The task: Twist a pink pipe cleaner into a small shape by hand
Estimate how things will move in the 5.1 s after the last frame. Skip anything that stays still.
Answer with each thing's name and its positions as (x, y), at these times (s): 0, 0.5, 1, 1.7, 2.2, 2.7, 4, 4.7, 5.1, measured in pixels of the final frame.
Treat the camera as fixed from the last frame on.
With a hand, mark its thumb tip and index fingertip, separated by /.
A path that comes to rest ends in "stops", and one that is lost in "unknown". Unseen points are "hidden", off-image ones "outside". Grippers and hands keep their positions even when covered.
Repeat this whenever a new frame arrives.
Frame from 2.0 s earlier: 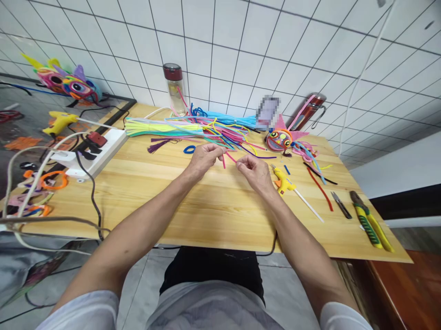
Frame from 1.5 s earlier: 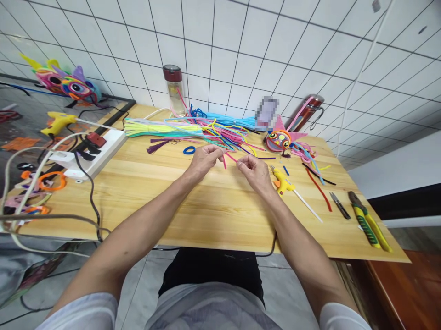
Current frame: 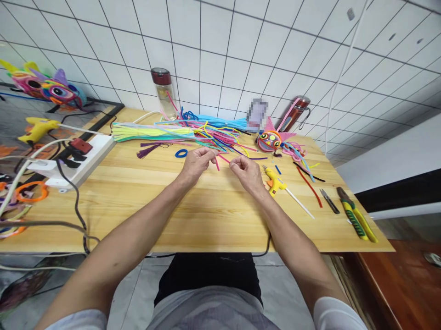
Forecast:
left hand: (218, 152)/(214, 160) (219, 152)/(213, 160) (220, 152)/(214, 161) (222, 153)/(216, 161) (225, 158)/(222, 166) (226, 157)/(227, 158) (227, 160)/(224, 162) (230, 157)/(223, 162) (224, 154)/(219, 162)
right hand: (232, 164)/(231, 167) (231, 164)/(230, 167) (233, 164)/(232, 166) (231, 164)/(228, 160) (229, 163)/(226, 160) (230, 162)/(230, 160) (231, 164)/(232, 166) stops

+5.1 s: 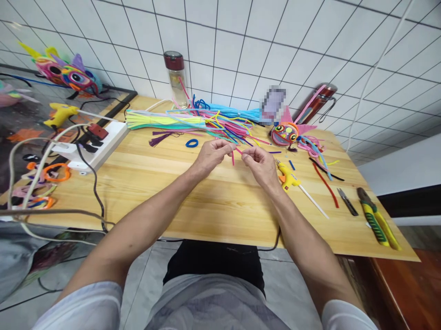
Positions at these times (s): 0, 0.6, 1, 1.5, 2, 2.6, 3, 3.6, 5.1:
pink pipe cleaner: (235, 150) (232, 151) (227, 156) (220, 175) (227, 158) (232, 149) stops
left hand: (237, 145)/(230, 153) (234, 147)/(226, 153) (231, 147)/(228, 155) (229, 171)/(226, 173) (225, 179)/(238, 156) (231, 151)/(232, 149) (234, 149)/(235, 149) (233, 150)/(232, 150) (235, 152)/(228, 150)
right hand: (242, 155)/(242, 156) (245, 158)/(244, 159) (242, 162)/(241, 164) (236, 170)/(236, 173) (242, 162)/(242, 165) (243, 159)/(244, 160) (240, 160)/(242, 161) (238, 162)/(240, 163) (240, 158)/(241, 160)

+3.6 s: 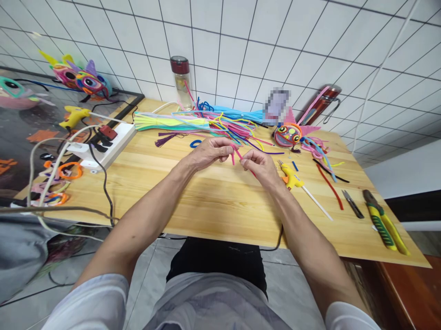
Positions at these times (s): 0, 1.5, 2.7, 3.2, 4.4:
pink pipe cleaner: (236, 150) (236, 148) (226, 171) stops
left hand: (236, 150)/(235, 150) (237, 151)/(231, 150) (235, 168)/(233, 169) stops

